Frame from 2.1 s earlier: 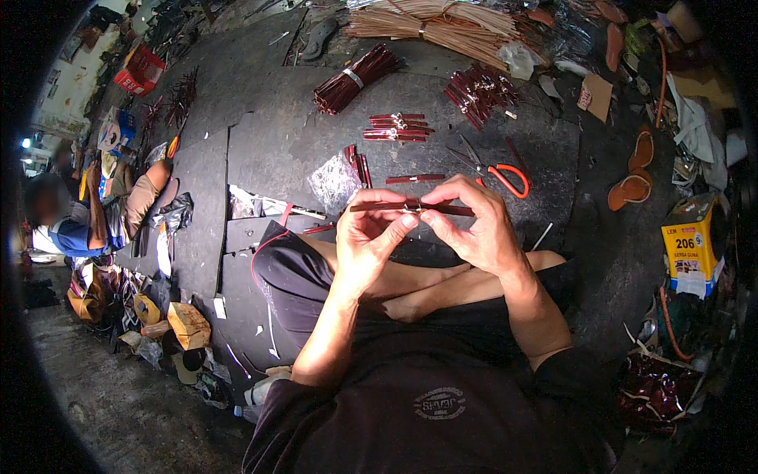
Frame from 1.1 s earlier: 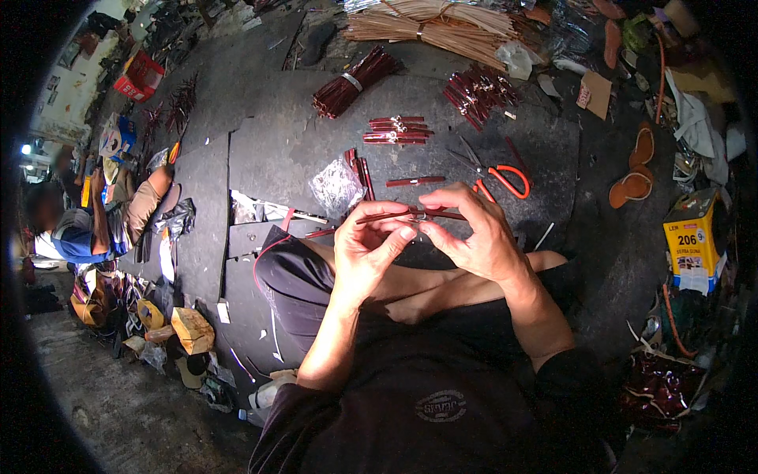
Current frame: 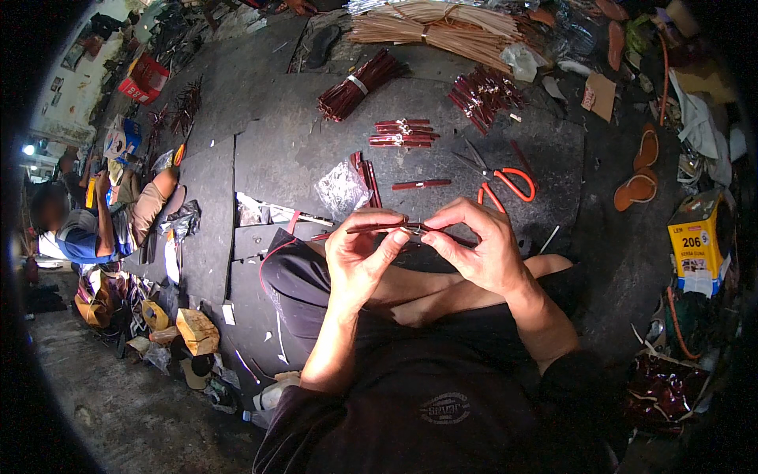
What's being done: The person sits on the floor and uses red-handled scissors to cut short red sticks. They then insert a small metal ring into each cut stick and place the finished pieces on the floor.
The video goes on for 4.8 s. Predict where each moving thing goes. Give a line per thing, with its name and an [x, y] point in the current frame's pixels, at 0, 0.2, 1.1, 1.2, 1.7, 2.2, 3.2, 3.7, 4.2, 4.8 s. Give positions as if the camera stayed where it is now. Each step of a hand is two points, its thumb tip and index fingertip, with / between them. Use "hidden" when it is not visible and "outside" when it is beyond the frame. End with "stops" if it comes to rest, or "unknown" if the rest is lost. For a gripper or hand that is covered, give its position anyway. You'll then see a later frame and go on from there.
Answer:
short dark red strip: [409, 228] [408, 233] [406, 209] [406, 208] [408, 208] [411, 213] [409, 208] [417, 210] [414, 197] [399, 183]
small metal ring: [413, 229] [413, 235] [408, 210] [408, 209] [411, 208] [416, 215] [410, 207] [422, 210] [415, 202] [400, 192]
left hand: [404, 237]/[395, 218] [405, 244]/[395, 223] [386, 207]/[391, 202] [384, 205]/[390, 199] [391, 208]/[393, 202] [402, 213]/[398, 201] [387, 202]/[391, 197] [415, 216]/[412, 203] [414, 225]/[409, 201] [403, 210]/[400, 196]
right hand: [429, 242]/[433, 220] [426, 248]/[431, 226] [440, 219]/[435, 205] [441, 213]/[434, 204] [438, 211]/[433, 201] [433, 222]/[437, 211] [435, 221]/[436, 204] [428, 223]/[429, 205] [417, 210]/[422, 204] [419, 196]/[422, 180]

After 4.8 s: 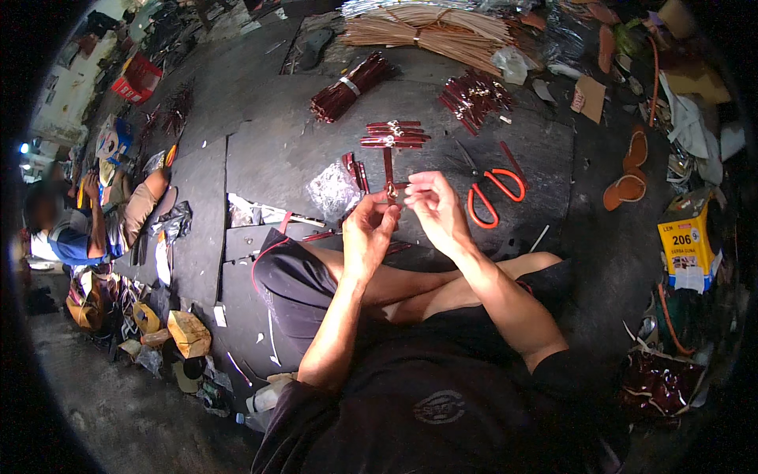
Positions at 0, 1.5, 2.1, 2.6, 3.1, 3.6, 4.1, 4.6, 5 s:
short dark red strip: [390, 184] [409, 220] [402, 201] [397, 204] [395, 203] [390, 196] [389, 196] [394, 204] [380, 223]
small metal ring: [391, 192] hidden [404, 201] [403, 204] hidden hidden hidden hidden hidden
left hand: [394, 210]/[391, 196] [401, 229]/[399, 218] [379, 208]/[384, 197] [385, 208]/[386, 193] [402, 210]/[397, 214] [399, 203]/[394, 210] [390, 195]/[386, 206] [396, 206]/[398, 211] [387, 212]/[385, 217]
right hand: [410, 196]/[412, 180] [417, 234]/[421, 212] [434, 214]/[435, 200] [427, 219]/[428, 201] [415, 219]/[420, 211] [407, 210]/[415, 203] [401, 205]/[408, 201] [396, 212]/[405, 207] [385, 228]/[396, 220]

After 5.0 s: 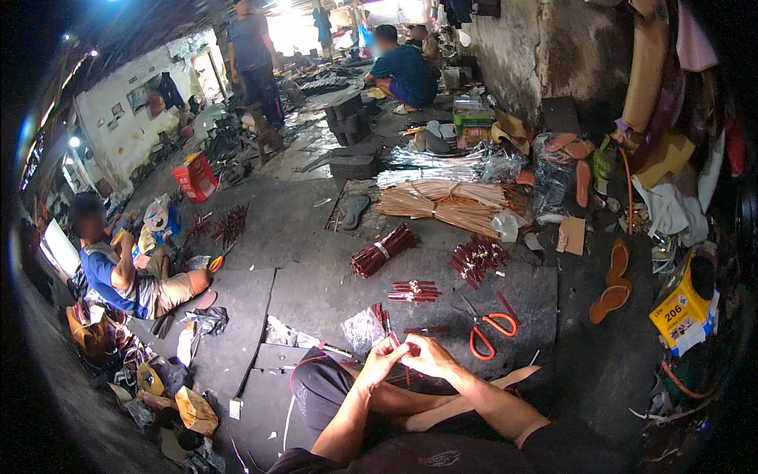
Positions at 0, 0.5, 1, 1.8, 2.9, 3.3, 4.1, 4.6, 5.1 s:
short dark red strip: [400, 353] [412, 354] [409, 343] [413, 355] [411, 352] [416, 355] [408, 339] [416, 340] [417, 342]
left hand: [406, 346]/[404, 350] [403, 340]/[409, 346] [409, 349]/[410, 348] [410, 346]/[408, 349] [411, 356]/[405, 356] [421, 354]/[412, 352] [399, 335]/[399, 335] [408, 338]/[408, 340] [409, 341]/[407, 343]
right hand: [405, 356]/[413, 351] [411, 346]/[416, 349] [413, 352]/[420, 346] [414, 350]/[419, 350] [414, 353]/[419, 351] [417, 351]/[424, 346] [456, 307]/[460, 306] [454, 312]/[454, 311] [493, 344]/[498, 316]

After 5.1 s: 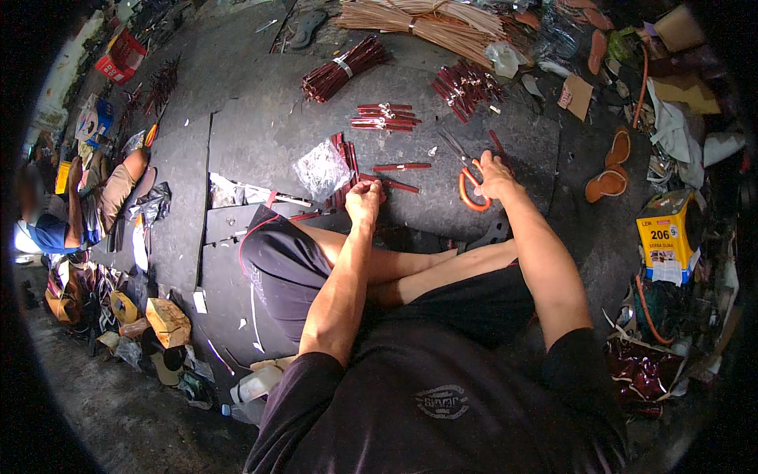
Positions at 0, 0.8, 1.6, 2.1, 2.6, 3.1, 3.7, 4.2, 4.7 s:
red-handled scissors: [468, 164] [424, 204] [413, 188] [408, 189] stops
right hand: [478, 193]/[486, 161] [441, 204]/[428, 246] [453, 181]/[424, 240] [451, 184]/[422, 244] [448, 185]/[423, 245] stops

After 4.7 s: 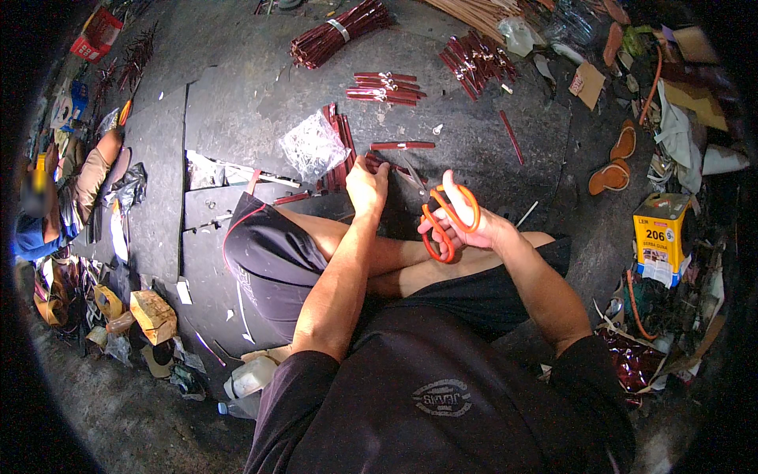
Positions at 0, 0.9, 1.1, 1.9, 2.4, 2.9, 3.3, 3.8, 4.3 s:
short dark red strip: [394, 167] [396, 168] [396, 163] [389, 160] [383, 151] [420, 163] [423, 166] [427, 176] [431, 176]
small metal ring: [438, 128] [438, 128] [438, 128] [436, 117] [434, 108] [422, 177] stops
red-handled scissors: [426, 196] [413, 179] [433, 211] [559, 175] stops
left hand: [385, 164]/[373, 165] [385, 164]/[372, 164] [381, 160]/[366, 157] [372, 160]/[375, 152] [359, 155]/[365, 145] [401, 165]/[412, 156] [412, 172]/[418, 159] [442, 192]/[428, 167] [436, 194]/[428, 166]
right hand: [452, 175]/[427, 231] [426, 145]/[417, 216] [446, 167]/[428, 231] [433, 134]/[435, 127] [460, 111]/[450, 107] [450, 187]/[443, 177] [455, 183]/[448, 174] [453, 184]/[444, 177] [461, 186]/[454, 173]

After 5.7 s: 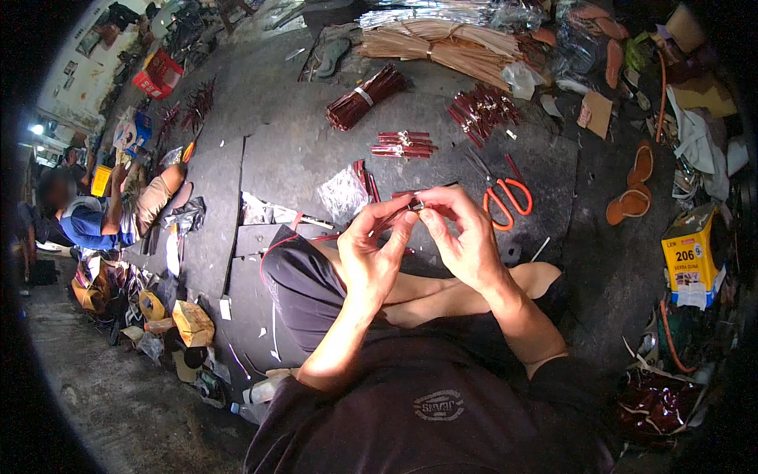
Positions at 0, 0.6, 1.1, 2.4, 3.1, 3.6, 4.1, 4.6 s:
short dark red strip: [404, 206] [418, 197] [417, 199] [407, 220] [415, 217] [418, 213] [433, 214] [419, 214]
small metal ring: [416, 205] [416, 202] [416, 201] [410, 220] [412, 219] [417, 221] [427, 221] [418, 222]
left hand: [413, 219]/[405, 200] [410, 221]/[399, 199] [408, 220]/[399, 198] [406, 231]/[398, 211] [408, 227]/[402, 209] [413, 236]/[405, 220] [422, 236]/[418, 230] [411, 226]/[403, 216]
right hand: [426, 213]/[427, 201] [423, 220]/[431, 207] [425, 218]/[427, 207] [436, 227]/[451, 205] [421, 232]/[433, 225] [428, 225]/[427, 215] [434, 230]/[440, 222] [430, 233]/[435, 219]

